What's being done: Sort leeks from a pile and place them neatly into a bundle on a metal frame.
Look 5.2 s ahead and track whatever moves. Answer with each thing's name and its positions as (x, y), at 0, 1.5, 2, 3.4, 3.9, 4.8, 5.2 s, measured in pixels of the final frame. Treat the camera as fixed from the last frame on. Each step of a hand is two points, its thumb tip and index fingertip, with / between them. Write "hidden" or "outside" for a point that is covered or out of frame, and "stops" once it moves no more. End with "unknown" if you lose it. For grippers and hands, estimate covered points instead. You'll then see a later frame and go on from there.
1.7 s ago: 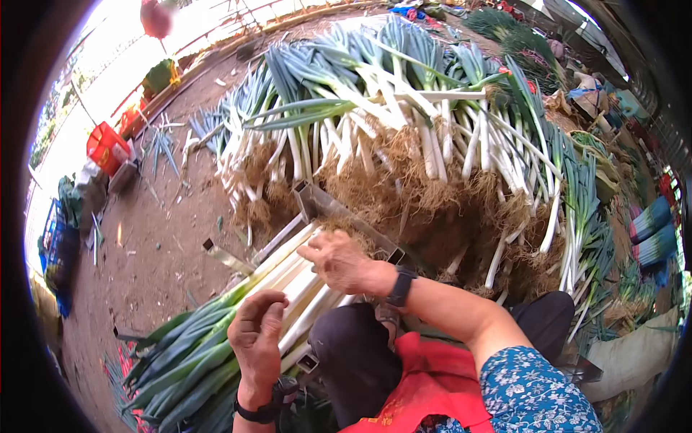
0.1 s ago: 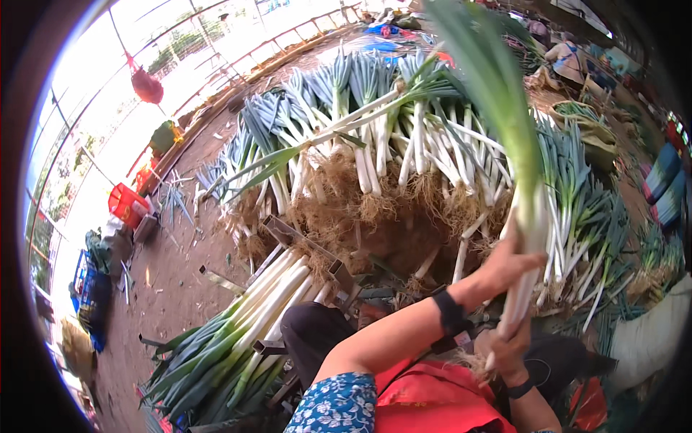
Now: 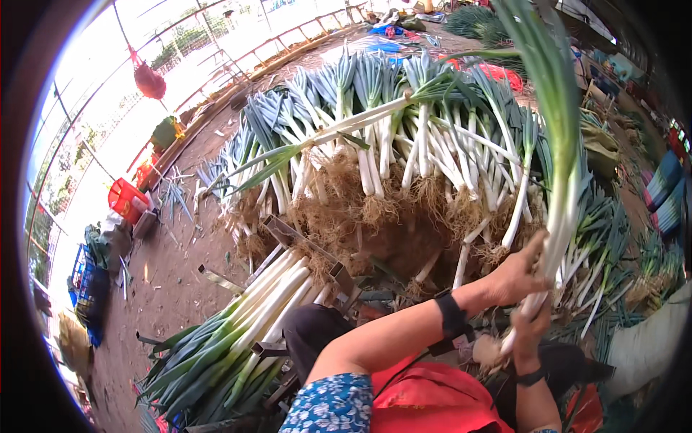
thin leek with drooping leaves: (330, 132) (532, 62) hidden hidden hidden hidden hidden
long straight leek: (526, 173) (526, 173) (522, 187) (220, 325) (242, 307) hidden hidden
pair of leeks: hidden (415, 127) (415, 127) (415, 127) (415, 127) (408, 145) (409, 135)
left hand: (544, 283)/(539, 234) (455, 302)/(462, 292) (455, 318)/(459, 311) (214, 336)/(207, 328) (249, 319)/(241, 305) (244, 322)/(237, 308) (250, 317)/(240, 303)
right hand: (519, 310)/(540, 286) (563, 94)/(570, 96) (522, 196)/(525, 196) (267, 290)/(257, 282) (275, 276)/(273, 272) (394, 178)/(394, 177) (387, 180)/(386, 182)

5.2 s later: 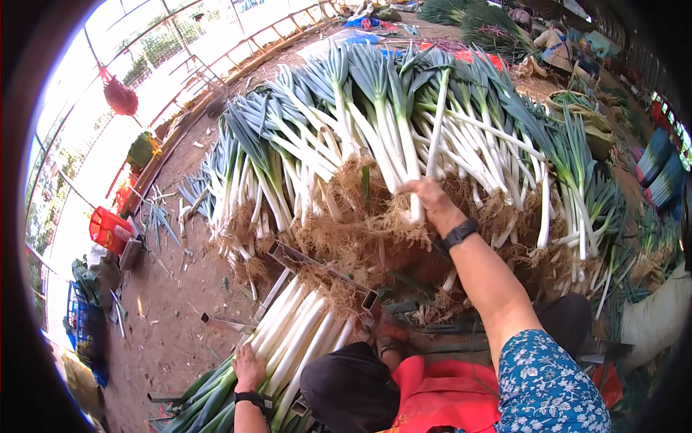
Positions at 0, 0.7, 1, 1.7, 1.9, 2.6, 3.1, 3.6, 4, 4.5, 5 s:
pair of leeks: (398, 130) (363, 233) (219, 344) (253, 371) (230, 375) (241, 366) (242, 359) (239, 360) (236, 354) stops
slender leek: hidden hidden hidden hidden hidden hidden hidden hidden (367, 119) (391, 120) (417, 120)
left hand: (262, 358)/(246, 343) (314, 320)/(329, 295) (188, 394)/(195, 365) (234, 403)/(213, 387) (214, 395)/(193, 376) (231, 380)/(214, 372) (237, 363)/(227, 358) (244, 359)/(234, 358) (240, 357)/(232, 360) stops
right hand: (404, 191)/(401, 193) (393, 417)/(376, 393) (350, 380)/(324, 372) (288, 308)/(272, 300) (278, 307)/(260, 298) (286, 301)/(273, 295) (288, 298)/(284, 290) (281, 310)/(279, 304) (285, 242)/(281, 237) (392, 151)/(400, 150) (423, 139)/(435, 133)

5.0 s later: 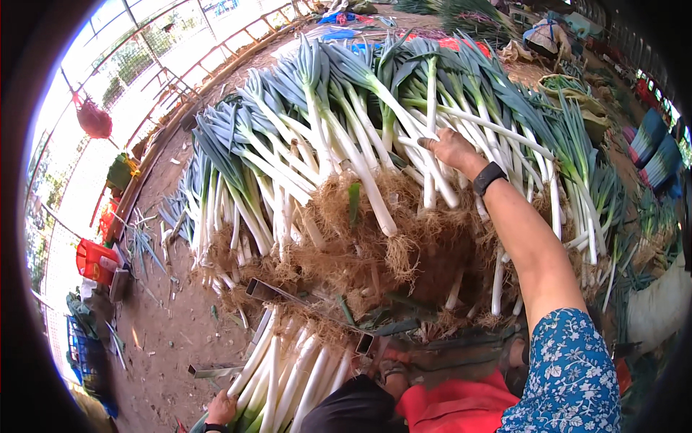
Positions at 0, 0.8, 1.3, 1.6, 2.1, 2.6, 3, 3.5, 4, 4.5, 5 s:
handful of leeks: hidden (369, 123) (371, 122) (397, 139) (413, 160) (420, 221) (443, 242) (576, 379) outside (230, 407) (237, 402)
thick curved leek: (350, 149) (350, 149) (350, 149) (350, 149) (363, 152) (395, 210) hidden hidden hidden hidden hidden
thin curved leek: hidden hidden hidden hidden hidden (543, 142) (578, 174) hidden hidden hidden hidden
left hand: (235, 396)/(228, 396) (234, 400)/(228, 399) (236, 398)/(228, 395) (282, 398)/(279, 382) (396, 220)/(397, 222) (419, 288)/(443, 281) (500, 359)/(494, 349) (583, 336)/(576, 307) unknown
right hand: (417, 145)/(429, 137) (368, 155)/(377, 142) (368, 168)/(376, 159) (413, 186)/(409, 169) (418, 239)/(410, 227) (557, 212)/(553, 196) (458, 317)/(455, 293) outside/(573, 418) (374, 424)/(326, 427) (282, 363)/(277, 346) (269, 365)/(263, 357)

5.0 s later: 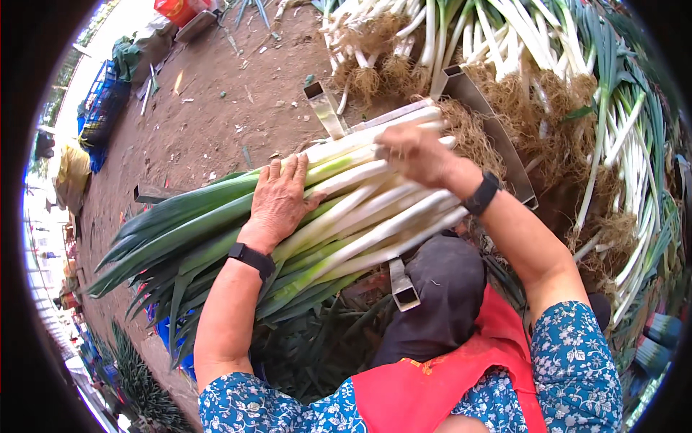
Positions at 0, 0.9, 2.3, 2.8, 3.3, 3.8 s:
handful of leeks: (303, 173) (322, 174) (333, 160) (333, 160) hidden hidden
bunch of thick leeks: hidden hidden (586, 55) (562, 42) (596, 129) (627, 263)
left hand: (322, 196)/(303, 154) (329, 210)/(313, 160) (321, 217)/(309, 165) (321, 222)/(309, 169) (338, 209)/(323, 162) (633, 238)/(639, 230)
right hand: (385, 155)/(385, 142) (393, 185)/(395, 178) (577, 82)/(574, 81) (548, 59)/(552, 58) (592, 197)/(568, 180) (550, 395)/(581, 333)

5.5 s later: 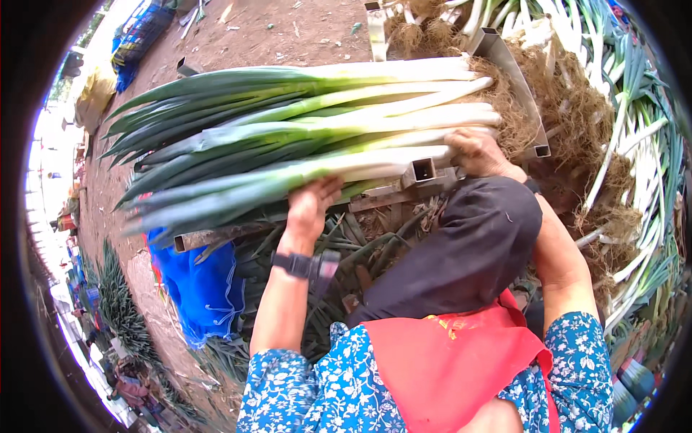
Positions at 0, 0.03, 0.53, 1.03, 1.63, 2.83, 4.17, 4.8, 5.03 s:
bunch of thick leeks: (314, 168) (314, 179) (331, 186) (342, 189) (338, 192) hidden hidden hidden hidden
three leeks: hidden hidden hidden hidden hidden (599, 50) (574, 28) (613, 145) (578, 128)
left hand: (315, 176)/(325, 179) (326, 190)/(330, 189) (329, 185)/(331, 164) (337, 188)/(345, 160) (340, 213)/(349, 189) (380, 172)/(383, 126) (384, 175)/(382, 136) (594, 142)/(587, 138) (581, 97)/(587, 94)
right hand: (451, 160)/(441, 141) (453, 163)/(443, 145) (454, 163)/(452, 147) (462, 148)/(460, 134) (463, 174)/(465, 147) (587, 79)/(593, 73) (566, 46)/(567, 46) (576, 307)/(592, 253) (553, 300)/(585, 235)

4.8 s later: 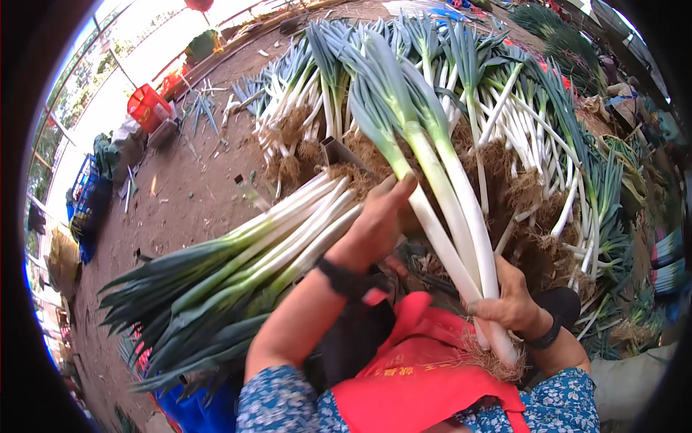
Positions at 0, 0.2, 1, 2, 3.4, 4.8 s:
three leeks: (427, 168) (365, 195) (264, 286) (274, 301) hidden hidden
leek with bushy roots: (472, 114) (472, 114) (472, 114) (472, 114) (472, 114) (485, 105)
left hand: (410, 181)/(418, 176) (338, 184)/(360, 167) (283, 314)/(274, 296) (280, 319)/(274, 301) (266, 252)/(266, 239) (452, 235)/(453, 226)
right hand: (473, 302)/(468, 254) (456, 308)/(444, 248) (356, 218)/(339, 213) (363, 251)/(355, 239) (390, 265)/(386, 256) (490, 112)/(481, 110)

